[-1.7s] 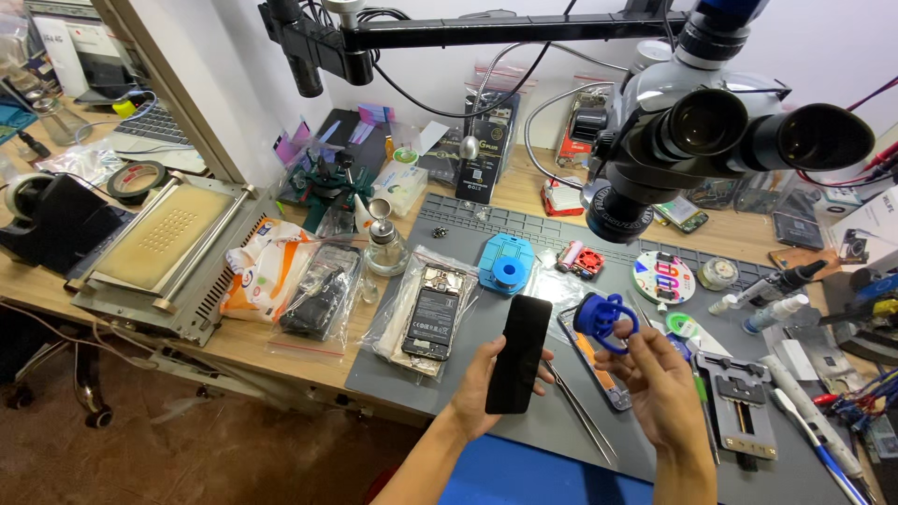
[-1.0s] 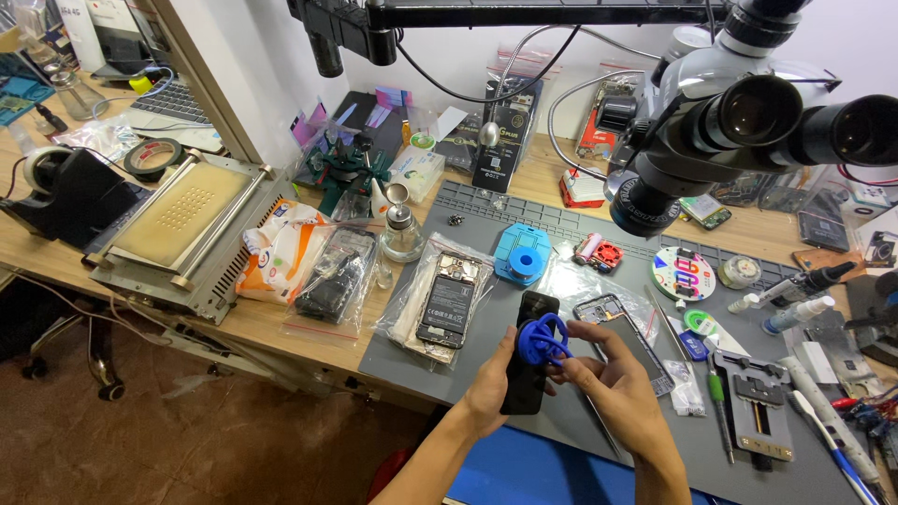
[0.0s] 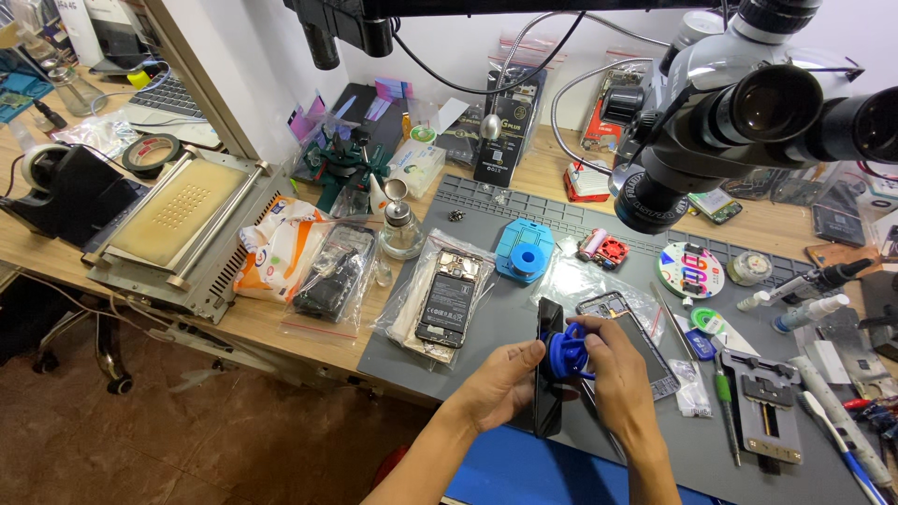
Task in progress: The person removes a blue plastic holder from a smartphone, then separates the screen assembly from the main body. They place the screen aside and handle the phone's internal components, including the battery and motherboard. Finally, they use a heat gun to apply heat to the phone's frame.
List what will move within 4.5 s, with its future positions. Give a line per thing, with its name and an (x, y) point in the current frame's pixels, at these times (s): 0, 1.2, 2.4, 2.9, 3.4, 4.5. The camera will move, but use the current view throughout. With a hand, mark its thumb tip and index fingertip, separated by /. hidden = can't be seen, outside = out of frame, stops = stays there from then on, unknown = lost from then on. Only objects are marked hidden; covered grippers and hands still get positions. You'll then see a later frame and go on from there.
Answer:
blue suction cup holder: (568, 352) (565, 345) (568, 351) (570, 353) (583, 353) (826, 406)
phone body with teal motherboard: (543, 368) (544, 371) (540, 373) (539, 375) (525, 367) (530, 350)
left hand: (542, 345)/(571, 354) (550, 354)/(559, 346) (549, 352)/(565, 345) (549, 354)/(562, 346) (536, 354)/(545, 343) (542, 340)/(545, 320)
right hand: (595, 340)/(569, 326) (591, 320)/(565, 318) (594, 315)/(576, 334) (594, 316)/(575, 329) (544, 377)/(564, 315) (733, 367)/(773, 352)

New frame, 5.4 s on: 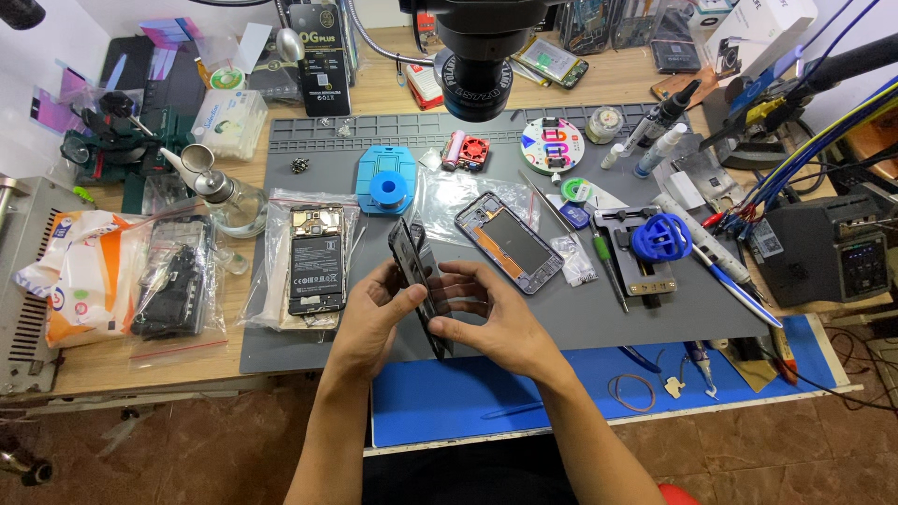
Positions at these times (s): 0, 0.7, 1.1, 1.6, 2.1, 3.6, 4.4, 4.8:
phone body with teal motherboard: (417, 285) (423, 279) (415, 275) (398, 281) (404, 299) (395, 273) (397, 280) (400, 279)
phone screen panel: (434, 288) (440, 270) (438, 261) (442, 262) (455, 273) (437, 256) (439, 267) (445, 268)
left hand: (430, 287)/(423, 252) (453, 365)/(423, 244) (465, 356)/(429, 245) (455, 333)/(402, 244) (462, 331)/(401, 255) (447, 330)/(401, 241) (445, 346)/(414, 248) (443, 347)/(415, 250)
right hand: (425, 333)/(441, 269) (428, 347)/(440, 246) (426, 340)/(430, 247) (434, 324)/(444, 236) (438, 319)/(448, 229) (407, 430)/(460, 390) (380, 463)/(442, 405) (383, 453)/(445, 394)

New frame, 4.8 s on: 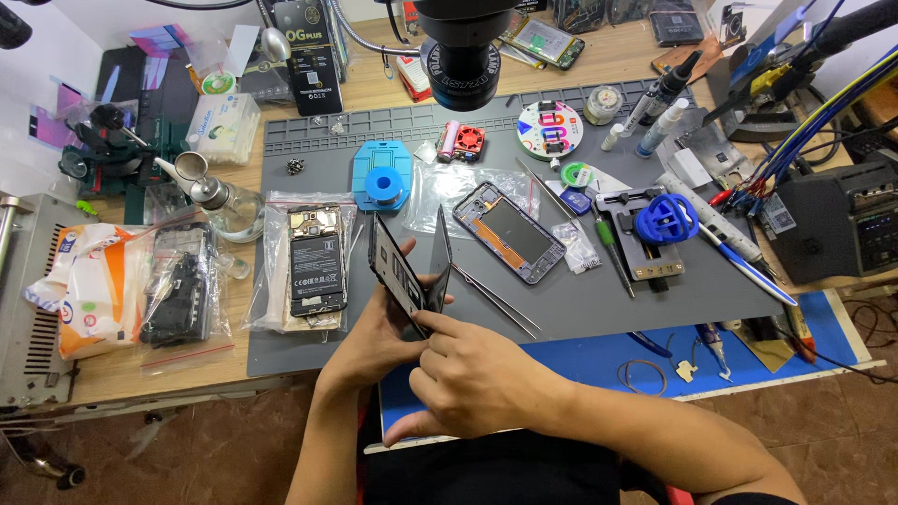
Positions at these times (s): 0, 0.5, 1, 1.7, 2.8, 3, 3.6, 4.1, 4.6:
phone body with teal motherboard: (397, 275) (402, 272) (400, 265) (385, 267) (359, 270) (369, 272) (409, 285) (408, 280) (384, 274)
phone screen panel: (441, 261) (447, 260) (442, 253) (469, 229) (384, 186) stops
black phone battery: hidden hidden hidden hidden hidden hidden (390, 291) (393, 291) (471, 271)
left hand: (444, 341)/(412, 244) (443, 348)/(417, 246) (455, 334)/(411, 236) (443, 328)/(383, 240) (420, 321)/(356, 245) (430, 319)/(355, 249) (399, 312)/(407, 296) (410, 314)/(410, 301) (384, 304)/(387, 291)
right hand: (385, 450)/(446, 388) (388, 440)/(445, 371) (439, 306)/(450, 260) (490, 236)/(482, 224) (419, 160)/(420, 169) (397, 266)/(395, 249) (429, 302)/(417, 307) (451, 295)/(452, 282) (494, 281)/(491, 260)

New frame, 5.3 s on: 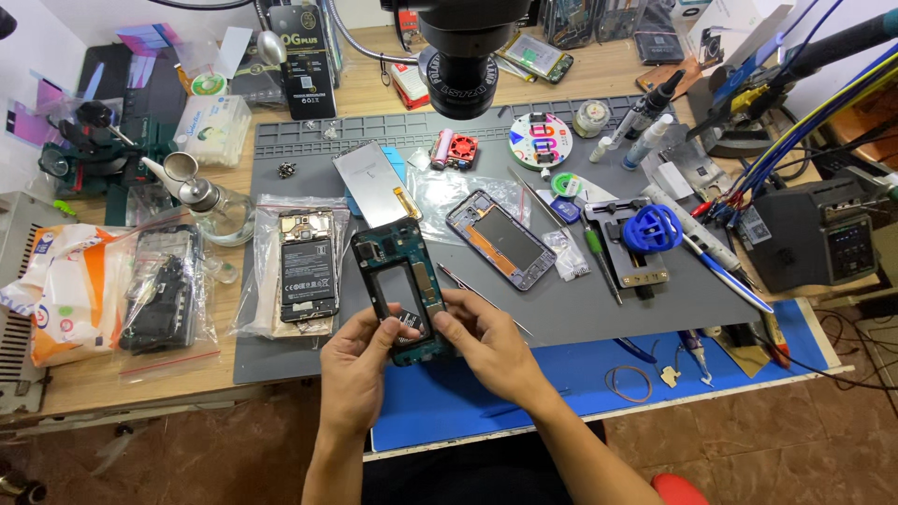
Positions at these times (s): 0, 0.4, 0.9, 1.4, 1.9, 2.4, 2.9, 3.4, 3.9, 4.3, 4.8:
phone body with teal motherboard: (401, 290) (423, 293) (432, 310) (496, 232) (500, 254) (379, 338) (334, 340) (343, 331) (377, 328) (396, 328) (392, 329)
black phone battery: (407, 325) (407, 325) (407, 325) (407, 325) (407, 325) (405, 328) (403, 331) (420, 350) (430, 348) (395, 347) (392, 341)
left hand: (394, 322)/(399, 307) (396, 315)/(381, 273) (445, 333)/(429, 267) (408, 303)/(393, 271) (389, 309)/(387, 284) (306, 302)/(369, 262) (241, 314)/(321, 258) (255, 326)/(331, 256) (302, 304)/(373, 250) (319, 303)/(386, 253) (321, 293)/(389, 254)
right hand: (437, 318)/(425, 295) (455, 320)/(443, 303) (444, 369)/(450, 307) (500, 272)/(526, 216) (519, 283)/(509, 251) (432, 330)/(436, 359) (433, 358)/(432, 327) (454, 342)/(434, 341) (474, 331)/(446, 331) (428, 386)/(418, 356) (410, 391)/(403, 353)

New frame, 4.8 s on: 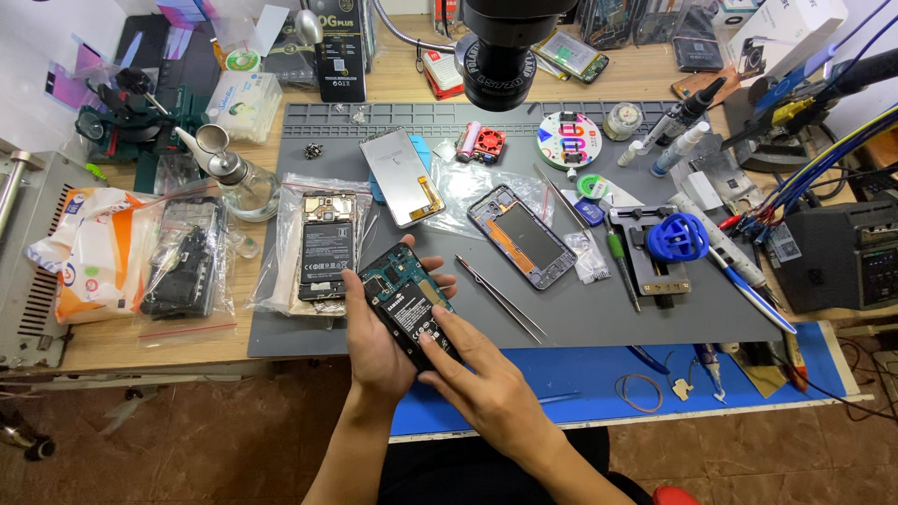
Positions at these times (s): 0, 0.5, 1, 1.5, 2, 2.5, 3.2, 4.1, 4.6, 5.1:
phone body with teal motherboard: (410, 313) (416, 316) (414, 317) (413, 317) (411, 316) (413, 315) (416, 318) (440, 312) (434, 305) (403, 308)
black phone battery: (414, 323) (416, 320) (417, 324) (415, 324) (413, 323) (415, 322) (420, 324) (434, 323) (433, 317) (400, 320)
small clear bag of parts: (586, 257) (586, 257) (586, 257) (586, 257) (586, 257) (586, 257) (586, 257) (586, 257) (586, 257) (552, 267)
left hand: (343, 272)/(412, 239) (353, 263)/(423, 244) (352, 259)/(421, 244) (350, 259)/(419, 244) (348, 258)/(417, 242) (382, 259)/(422, 247) (391, 266)/(426, 246) (453, 297)/(464, 264) (440, 290)/(447, 263) (400, 291)/(410, 264)
right hand: (423, 376)/(420, 337) (437, 386)/(427, 339) (450, 372)/(428, 335) (450, 368)/(430, 346) (454, 359)/(426, 350) (436, 369)/(424, 345) (433, 371)/(428, 351) (457, 348)/(457, 336) (505, 290)/(511, 276) (521, 283)/(558, 230)

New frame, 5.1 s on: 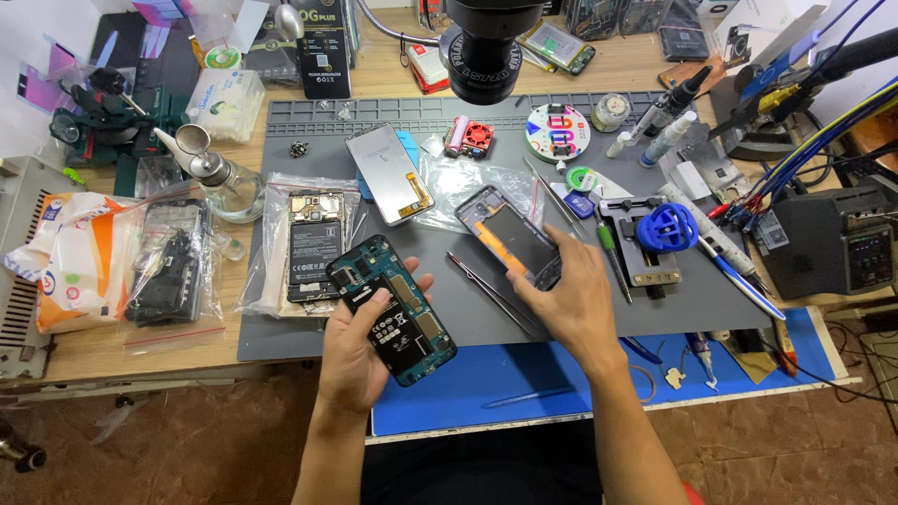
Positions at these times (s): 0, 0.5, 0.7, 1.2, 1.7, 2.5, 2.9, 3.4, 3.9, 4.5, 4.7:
phone body with teal motherboard: (391, 309) (398, 338) (388, 337) (375, 337) (349, 337) (355, 325) (358, 326) (368, 337) (378, 338) (383, 337) (366, 333)
black phone battery: (389, 321) (390, 348) (380, 349) (367, 347) (343, 351) (347, 338) (351, 339) (363, 349) (372, 350) (375, 349) (360, 345)
phone back housing with orange strip: (509, 238) (452, 290) (419, 278) (419, 278) (419, 278) (419, 278) (419, 278) (419, 278) (419, 278) (467, 283) (467, 294)
metal tweezers: (490, 292) (490, 292) (490, 292) (492, 275) (487, 278) (565, 260) stops
small clear bag of parts: (538, 262) (504, 274) (492, 278) (480, 286) (465, 280) (479, 304) (488, 319) (538, 240) stops
left hand: (388, 292)/(397, 264) (396, 316)/(420, 303) (384, 316)/(404, 301) (369, 317)/(390, 300) (341, 317)/(357, 296) (344, 304)/(364, 278) (349, 304)/(365, 276) (361, 317)/(380, 292) (373, 315)/(392, 296) (379, 316)/(394, 294) (363, 313)/(376, 281)
right hand: (510, 279)/(546, 226) (454, 338)/(475, 278) (500, 292)/(505, 269) (490, 299)/(496, 271) (490, 298)/(497, 290) (463, 302)/(463, 253) (478, 285)/(464, 274) (526, 215)/(557, 201) (553, 229)/(568, 190) (510, 279)/(490, 269) (509, 278)/(489, 277)

